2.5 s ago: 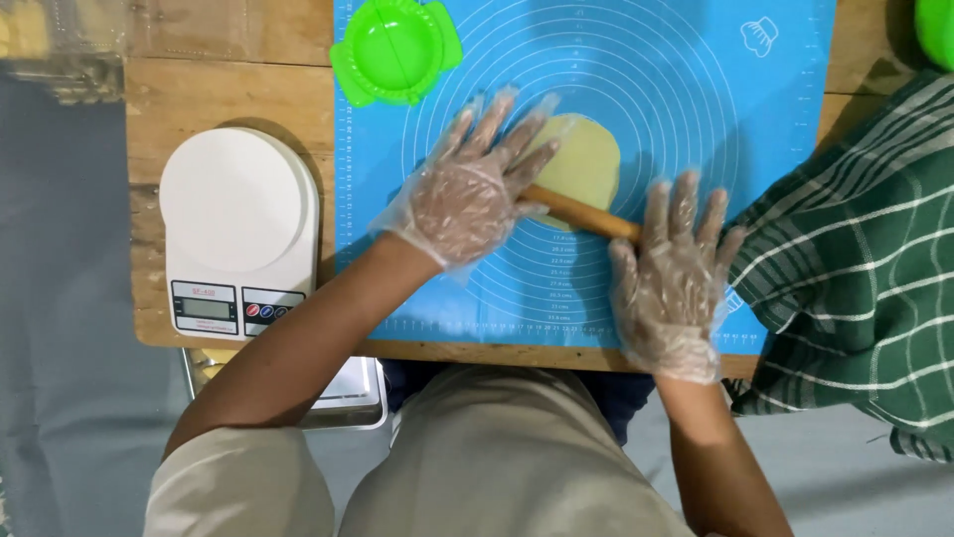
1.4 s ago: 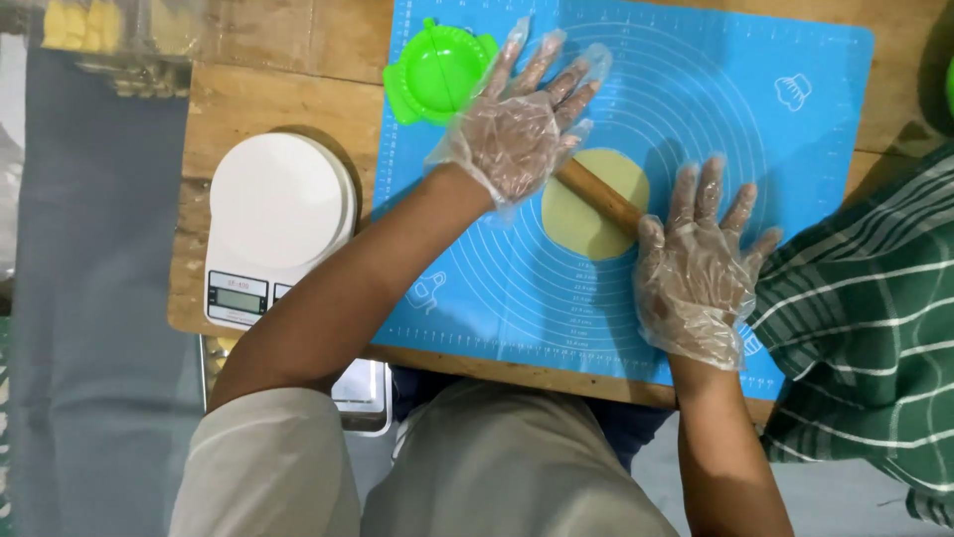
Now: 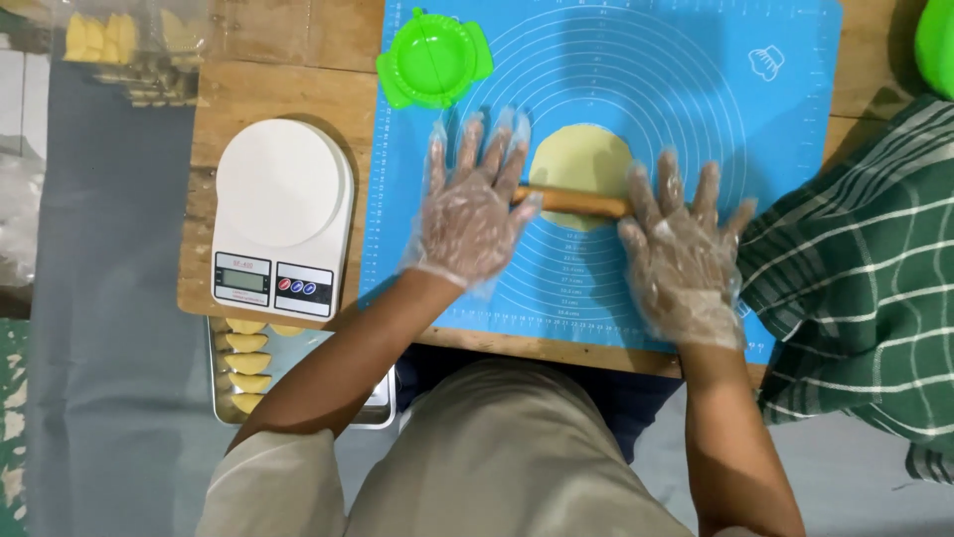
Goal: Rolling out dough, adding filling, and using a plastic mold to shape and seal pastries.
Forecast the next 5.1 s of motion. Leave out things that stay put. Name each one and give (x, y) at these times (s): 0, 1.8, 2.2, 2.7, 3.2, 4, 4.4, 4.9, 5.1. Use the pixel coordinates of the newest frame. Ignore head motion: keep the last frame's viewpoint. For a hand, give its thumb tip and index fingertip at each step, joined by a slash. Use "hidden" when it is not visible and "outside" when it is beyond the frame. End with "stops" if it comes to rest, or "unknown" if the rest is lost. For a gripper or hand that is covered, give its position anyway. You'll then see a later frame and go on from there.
wooden rolling pin: (575, 201) (588, 110) (700, 63) (679, 85) stops
round yellow dough sheet: (581, 176) (581, 176) (581, 176) (581, 176) (576, 173) (579, 174) (573, 177) (614, 221) (650, 211)
green plastic pastry mold: (434, 60) (464, 45) (451, 51) (483, 104) (481, 124) (478, 124) (485, 127) (556, 141) (556, 140)
left hand: (541, 194)/(526, 142) (442, 20)/(441, 4) (487, 84)/(428, 5) (516, 136)/(473, 49) (466, 140)/(425, 80) (466, 163)/(431, 89) (481, 184)/(454, 92) (558, 181)/(528, 98) (565, 188)/(569, 104)
right hand: (621, 226)/(638, 171) (625, 134)/(626, 90) (722, 97)/(722, 73) (597, 130)/(615, 123) (591, 126)/(601, 123) (600, 124)/(605, 123) (594, 136)/(594, 131) (640, 198)/(642, 197) (645, 188)/(665, 189)

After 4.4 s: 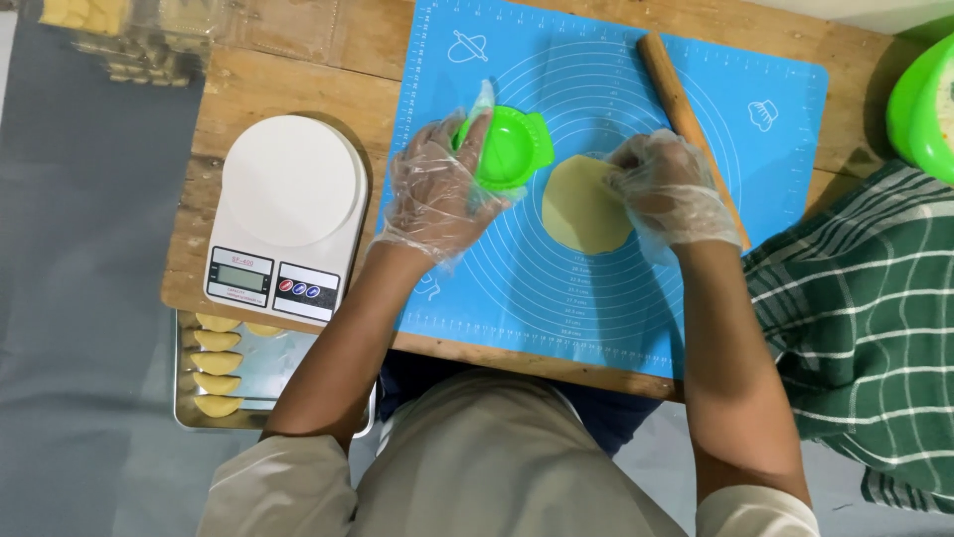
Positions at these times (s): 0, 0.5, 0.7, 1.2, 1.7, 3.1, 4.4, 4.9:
round yellow dough sheet: (589, 204) (640, 253) (679, 248) (597, 201) (584, 185) (578, 163) (597, 171) (609, 172)
green plastic pastry mold: (505, 148) (573, 168) (586, 170) (576, 161) (576, 161) (576, 161) (608, 173) (617, 173)
left hand: (501, 204)/(486, 112) (578, 208)/(558, 127) (604, 219)/(611, 141) (572, 175)/(567, 171) (550, 154)/(553, 145) (529, 121)/(527, 117) (577, 147)/(559, 144) (598, 171)/(579, 152)
right hand: (613, 168)/(611, 163) (667, 235)/(671, 234) (678, 227)/(699, 230) (617, 178)/(625, 179) (605, 164)/(612, 153) (637, 148)/(637, 146) (646, 172)/(643, 162) (632, 176)/(639, 167)

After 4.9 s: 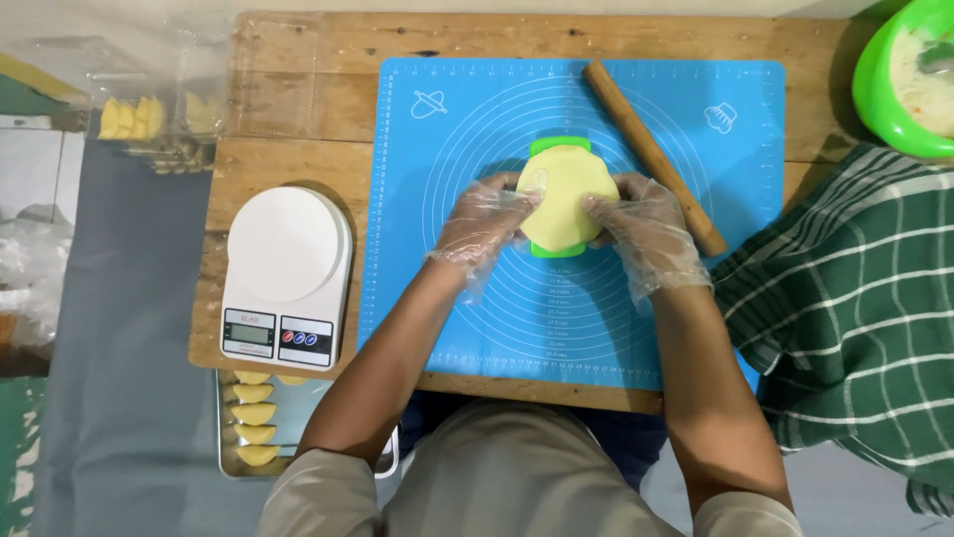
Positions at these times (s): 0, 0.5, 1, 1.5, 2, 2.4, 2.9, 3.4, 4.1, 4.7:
round yellow dough sheet: (565, 197) (607, 206) (704, 214) (758, 169) (804, 132) (807, 113) (834, 104) (844, 103) (842, 65) (848, 70)
green plastic pastry mold: (560, 198) (602, 209) (717, 215) (780, 167) (835, 133) (843, 110) (876, 91) (892, 87) (881, 60) (888, 62)
metal spoon: (939, 60) (939, 60) (939, 60) (939, 60) (939, 60) (939, 60) (939, 60) (939, 60) outside outside
left hand: (539, 200)/(529, 184) (592, 203)/(595, 165) (698, 204)/(715, 159) (761, 173)/(775, 148) (797, 114)/(791, 84) (813, 94)/(802, 64) (857, 75)/(830, 44) (872, 74)/(840, 42) (841, 49)/(831, 30) (852, 49)/(838, 32)
right hand: (583, 198)/(593, 188) (624, 196)/(642, 190) (706, 219)/(820, 153) (728, 256)/(746, 185) outside outside (912, 42)/(917, 33) (918, 29)/(899, 30) outside outside

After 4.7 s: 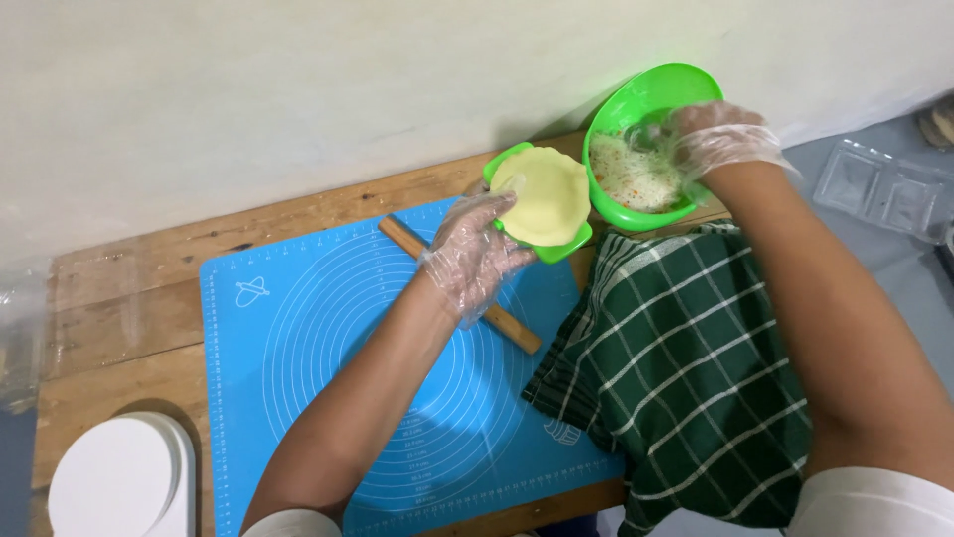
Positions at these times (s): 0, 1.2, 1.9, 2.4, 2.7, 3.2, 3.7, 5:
round yellow dough sheet: (541, 195) (541, 199) (551, 192) (567, 187) (571, 174) (615, 165) (617, 179) (575, 185)
green plastic pastry mold: (538, 201) (538, 205) (546, 198) (562, 195) (568, 181) (610, 175) (614, 187) (571, 191)
metal spoon: (656, 137) (705, 126) (698, 142) (705, 146) (673, 128) (760, 48) (719, 130) (726, 161)
scoop of shredded white filling: hidden hidden hidden hidden (643, 139) (706, 75) (623, 170) (575, 188)
left hand: (516, 194)/(519, 174) (516, 197)/(520, 184) (527, 183)/(513, 187) (539, 178)/(533, 176) (547, 167)/(545, 162) (591, 149)/(595, 148) (594, 160)/(606, 159) (540, 177)/(540, 174)
right hand: (665, 147)/(683, 148) (654, 137)/(684, 159) (638, 141)/(682, 157) (621, 152)/(669, 167) (637, 128)/(700, 147) (704, 64)/(762, 56) (638, 153)/(671, 151) (670, 162)/(706, 168)

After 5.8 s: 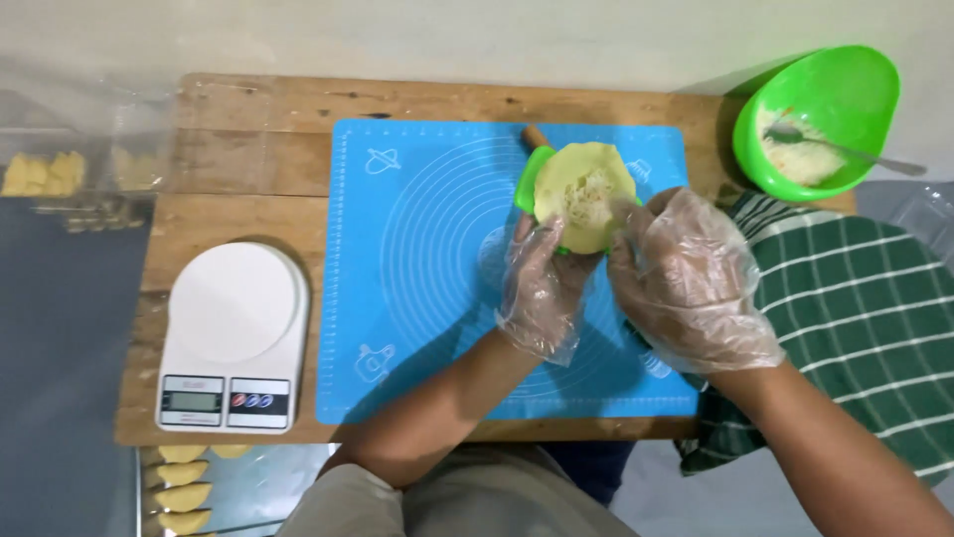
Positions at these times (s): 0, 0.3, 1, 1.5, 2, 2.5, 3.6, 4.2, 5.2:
round yellow dough sheet: (584, 195) (525, 231) (491, 274) (487, 285) (476, 293) (475, 300) (462, 317) (452, 282) (476, 233)
green plastic pastry mold: (578, 198) (516, 234) (487, 276) (488, 286) (476, 295) (476, 300) (461, 318) (449, 285) (479, 262)
scoop of shredded white filling: (589, 200) (521, 237) (484, 283) (487, 287) (475, 295) (475, 302) (459, 323) (451, 287) hidden
left hand: (571, 211)/(557, 162) (496, 246)/(496, 209) (456, 283)/(468, 249) (449, 291)/(472, 263) (438, 296)/(468, 268) (433, 298)/(463, 272) (426, 309)/(466, 289) (403, 286)/(424, 259) (495, 301)/(439, 230)
right hand: (623, 234)/(623, 212) (565, 279)/(575, 279) (552, 299)/(537, 307) (570, 297)/(518, 287) (553, 309)/(506, 299) (544, 321)/(508, 320) (498, 327)/(466, 304) (520, 290)/(518, 274) (503, 240)/(498, 212)

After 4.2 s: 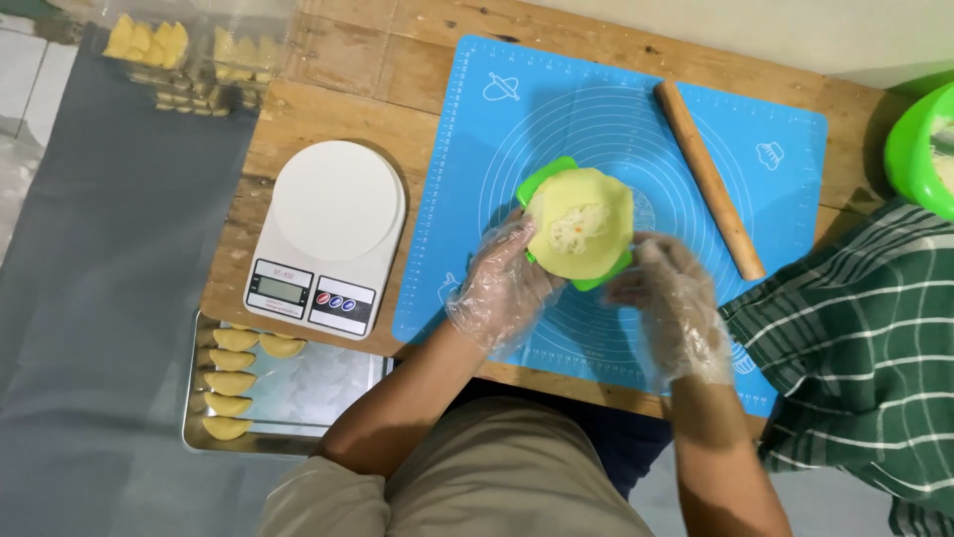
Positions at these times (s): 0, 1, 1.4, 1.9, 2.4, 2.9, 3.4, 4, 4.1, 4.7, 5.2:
round yellow dough sheet: (580, 222) (622, 175) (627, 198) (619, 198) (631, 192) hidden hidden hidden hidden hidden hidden
green plastic pastry mold: (575, 225) (617, 206) (626, 204) (621, 201) (622, 201) (625, 189) (633, 175) (624, 183) (620, 187) (634, 176) (622, 191)
left hand: (534, 214)/(548, 194) (634, 248)/(584, 163) (635, 240)/(603, 209) (638, 225)/(607, 190) (652, 196)/(639, 147) (623, 146)/(620, 177) (630, 154)/(618, 165) (607, 152)/(602, 163) (606, 153)/(601, 156) (629, 150)/(615, 190) (606, 150)/(596, 184)
right hand: (645, 247)/(638, 231) (653, 187)/(639, 160) (711, 157)/(622, 178) (674, 172)/(652, 167) (652, 179)/(672, 166) (639, 161)/(648, 179) (644, 158)/(645, 185) (658, 162)/(651, 177) (656, 159)/(651, 177) (649, 165)/(652, 169) (654, 160)/(647, 184)

